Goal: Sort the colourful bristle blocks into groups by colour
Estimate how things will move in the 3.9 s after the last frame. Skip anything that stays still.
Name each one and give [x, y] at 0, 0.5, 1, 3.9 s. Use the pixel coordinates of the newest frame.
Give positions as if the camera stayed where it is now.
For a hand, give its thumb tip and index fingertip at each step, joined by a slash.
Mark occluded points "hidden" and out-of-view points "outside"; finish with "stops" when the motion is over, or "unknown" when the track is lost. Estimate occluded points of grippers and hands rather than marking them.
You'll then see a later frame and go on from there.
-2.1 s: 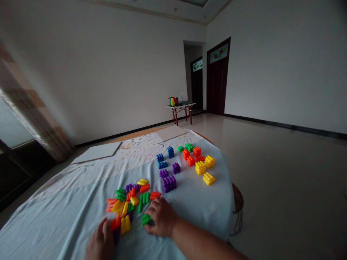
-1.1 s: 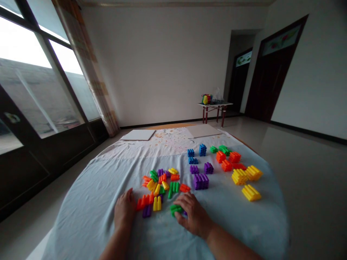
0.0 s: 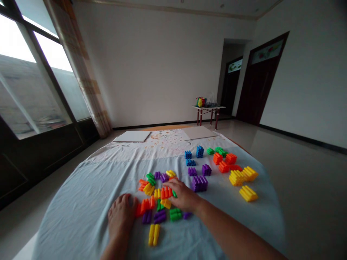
orange bristle block: [167, 193] [179, 211] [187, 207] [232, 150]
right hand: [172, 198]/[162, 187] [184, 219]/[174, 202] [190, 215]/[182, 201] [228, 149]/[221, 147]

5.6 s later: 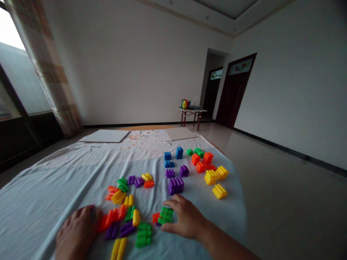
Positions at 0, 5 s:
green bristle block: [166, 215] [200, 153]
right hand: [163, 232]/[163, 205] [192, 140]/[191, 138]

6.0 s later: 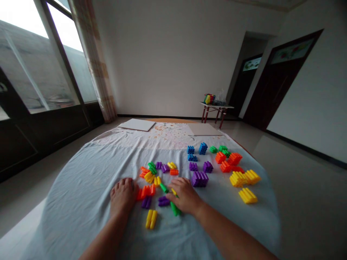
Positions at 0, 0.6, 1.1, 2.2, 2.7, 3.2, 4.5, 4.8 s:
small orange bristle block: [174, 172] [172, 178] [169, 177] [222, 185] [237, 153] [230, 158] [238, 156] [238, 156]
green bristle block: [175, 209] [175, 209] [175, 209] [175, 209] [175, 209] [175, 209] [174, 202] [177, 199]
right hand: [167, 195]/[166, 188] [175, 177]/[168, 174] [167, 181]/[171, 176] [227, 191]/[217, 178] [232, 164]/[223, 156] [233, 162]/[223, 155] [173, 213]/[173, 196] [175, 208]/[176, 194]

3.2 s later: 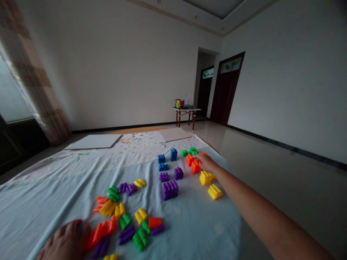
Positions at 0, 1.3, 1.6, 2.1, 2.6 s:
small orange bristle block: [198, 160] [204, 155] stops
green bristle block: [140, 240] [142, 232] [146, 226] stops
right hand: [201, 163]/[192, 158] [141, 247]/[140, 225] [143, 239]/[144, 221] [146, 240]/[142, 226] [142, 245]/[143, 225]

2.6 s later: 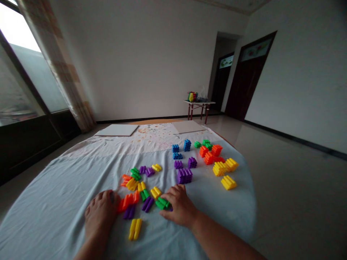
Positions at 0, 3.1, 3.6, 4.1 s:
green bristle block: [162, 204] [206, 142] stops
right hand: [160, 216]/[161, 200] [210, 137]/[211, 137] [213, 134]/[213, 134] [184, 143]/[181, 143]

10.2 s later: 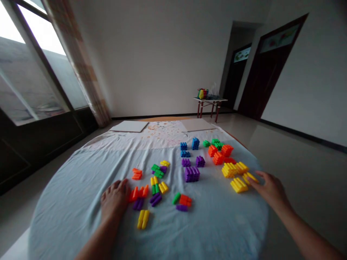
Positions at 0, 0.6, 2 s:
small yellow bristle block: [165, 164] [165, 164] [161, 213]

